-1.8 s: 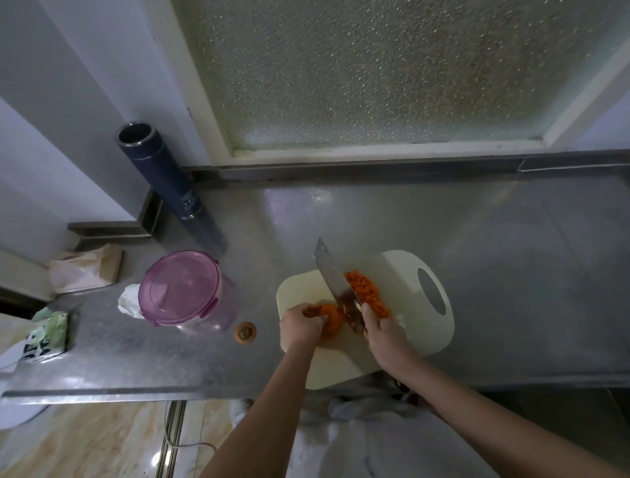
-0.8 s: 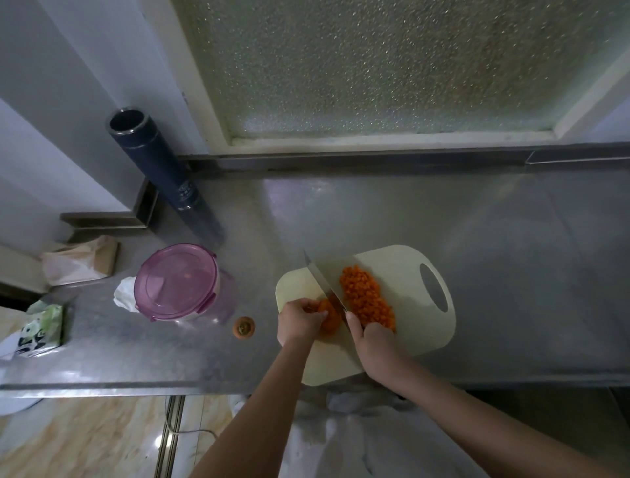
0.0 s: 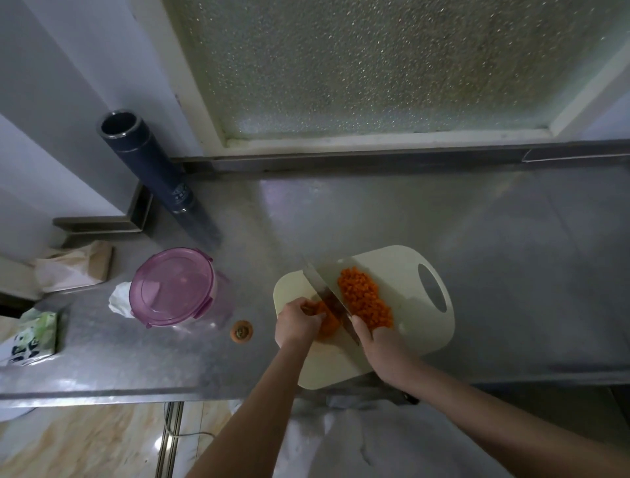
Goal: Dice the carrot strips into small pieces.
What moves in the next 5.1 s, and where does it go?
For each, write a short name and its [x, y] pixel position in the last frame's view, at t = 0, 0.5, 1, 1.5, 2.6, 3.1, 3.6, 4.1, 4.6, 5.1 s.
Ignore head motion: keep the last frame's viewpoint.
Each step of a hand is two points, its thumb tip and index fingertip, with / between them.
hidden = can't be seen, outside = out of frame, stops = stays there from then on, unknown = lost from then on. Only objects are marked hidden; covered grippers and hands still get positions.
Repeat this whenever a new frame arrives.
kitchen knife with black handle: [333, 301] [333, 300] [325, 291] [327, 279] [324, 295] [323, 290] [330, 303] [323, 294] [328, 293] [329, 304]
right hand: [352, 315]/[366, 348] [353, 312]/[363, 355] [339, 306]/[346, 342] [343, 298]/[362, 334] [340, 313]/[348, 350] [337, 310]/[342, 339] [349, 325]/[358, 360] [339, 311]/[343, 334] [348, 311]/[361, 351] [346, 323]/[357, 363]

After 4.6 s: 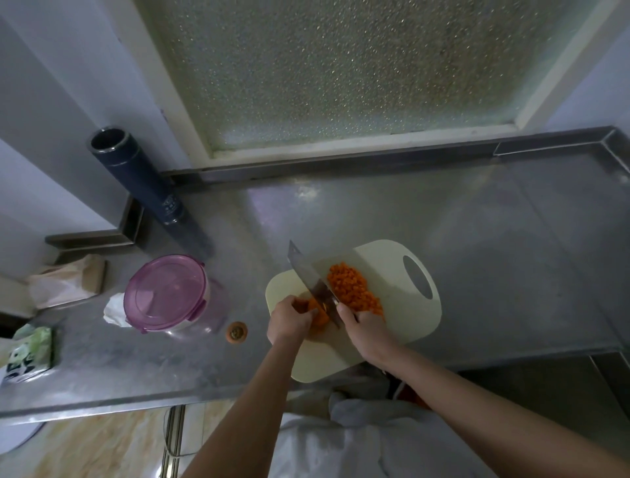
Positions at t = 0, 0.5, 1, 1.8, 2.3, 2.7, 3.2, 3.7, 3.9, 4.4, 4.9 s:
kitchen knife with black handle: [317, 286] [319, 296] [311, 288] [317, 282] [319, 294] [313, 289] [308, 282] [316, 286] [318, 295] [320, 301] [308, 289]
right hand: [337, 301]/[352, 338] [336, 313]/[349, 350] [326, 304]/[333, 331] [336, 297]/[353, 335] [338, 309]/[354, 344] [329, 305]/[337, 333] [326, 296]/[341, 328] [335, 301]/[355, 337] [339, 310]/[357, 347] [339, 315]/[357, 353] [323, 306]/[334, 339]

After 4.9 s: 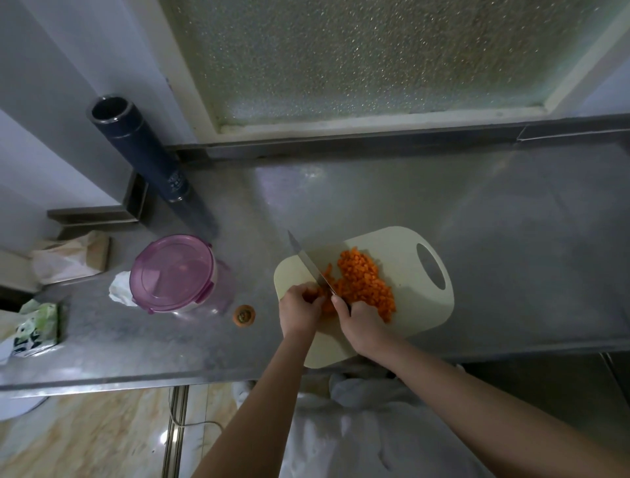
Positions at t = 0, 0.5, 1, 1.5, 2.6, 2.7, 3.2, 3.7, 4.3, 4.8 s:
kitchen knife with black handle: [318, 275] [314, 267] [331, 268] [330, 286] [315, 268] [314, 267] [325, 280] [328, 288] [321, 286] [309, 271]
right hand: [334, 294]/[343, 327] [332, 280]/[350, 314] [351, 286]/[370, 321] [350, 303]/[368, 340] [332, 282]/[347, 316] [334, 278]/[353, 310] [347, 296]/[364, 333] [349, 305]/[367, 343] [338, 302]/[352, 341] [323, 287]/[337, 318]

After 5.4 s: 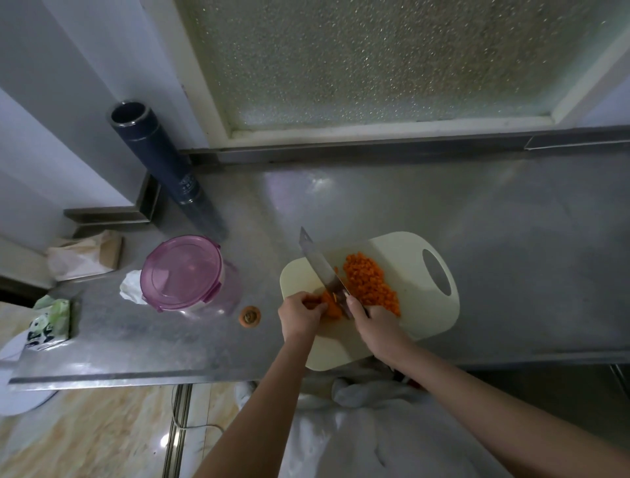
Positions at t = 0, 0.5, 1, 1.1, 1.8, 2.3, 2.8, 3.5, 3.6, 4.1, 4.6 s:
kitchen knife with black handle: [328, 274] [330, 291] [328, 292] [328, 290] [321, 280] [325, 295] [331, 293] [317, 279] [319, 275] [325, 273] [327, 289]
right hand: [347, 295]/[364, 333] [350, 313]/[364, 348] [346, 311]/[358, 349] [345, 310]/[357, 347] [334, 296]/[345, 331] [340, 317]/[354, 353] [348, 309]/[361, 345] [330, 297]/[343, 329] [335, 291]/[347, 324] [343, 291]/[357, 328] [345, 309]/[364, 349]

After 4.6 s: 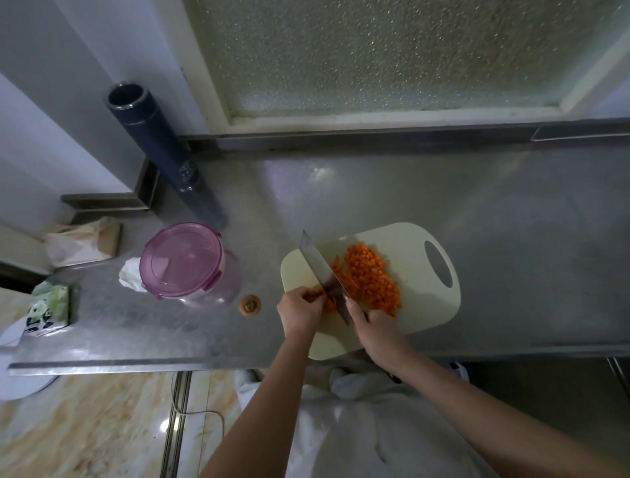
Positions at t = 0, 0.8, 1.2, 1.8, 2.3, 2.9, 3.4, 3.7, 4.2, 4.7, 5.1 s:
kitchen knife with black handle: [328, 279] [314, 274] [319, 266] [320, 265] [363, 240] [369, 243] [365, 249] [363, 253] [354, 266] [356, 259] [359, 260]
bunch of carrot slices and strips: [332, 295] [333, 285] [332, 290] [329, 292] [341, 292] [345, 291] [346, 294] [347, 291] [343, 287] [340, 287] [338, 291]
left hand: [323, 293]/[319, 293] [316, 296]/[319, 295] [322, 293]/[320, 296] [321, 294]/[320, 295] [337, 308]/[348, 258] [334, 296]/[351, 267] [343, 302]/[350, 265] [342, 294]/[348, 270] [342, 309]/[342, 293] [349, 277]/[337, 276] [291, 258]/[289, 245]
right hand: [346, 299]/[364, 339] [329, 292]/[340, 327] [335, 282]/[338, 317] [337, 284]/[350, 321] [378, 264]/[387, 302] [383, 268]/[389, 306] [380, 273]/[386, 310] [376, 277]/[387, 315] [369, 291]/[378, 326] [376, 281]/[382, 316] [378, 286]/[383, 319]

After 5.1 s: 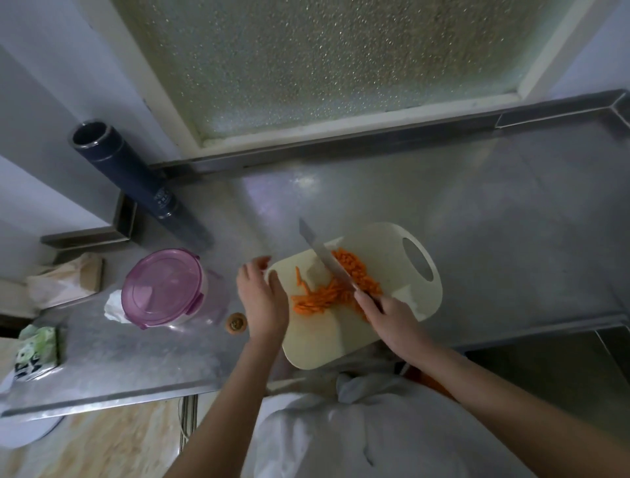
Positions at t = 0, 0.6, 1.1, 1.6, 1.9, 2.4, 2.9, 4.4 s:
kitchen knife with black handle: [334, 266] [321, 329] [333, 307] [336, 262] [341, 260] [340, 262] [335, 271] [328, 275]
left hand: [268, 272]/[266, 259] [348, 304]/[345, 283] [318, 259]/[326, 255] [313, 283]/[317, 280] [341, 287]/[327, 268] [334, 290]/[330, 274] [323, 305]/[326, 300] [321, 298]/[324, 296]
right hand: [355, 290]/[364, 321] [343, 336]/[354, 320] [347, 323]/[362, 319] [358, 282]/[361, 311] [362, 280]/[364, 310] [361, 285]/[363, 314] [354, 290]/[361, 323] [349, 295]/[360, 328]

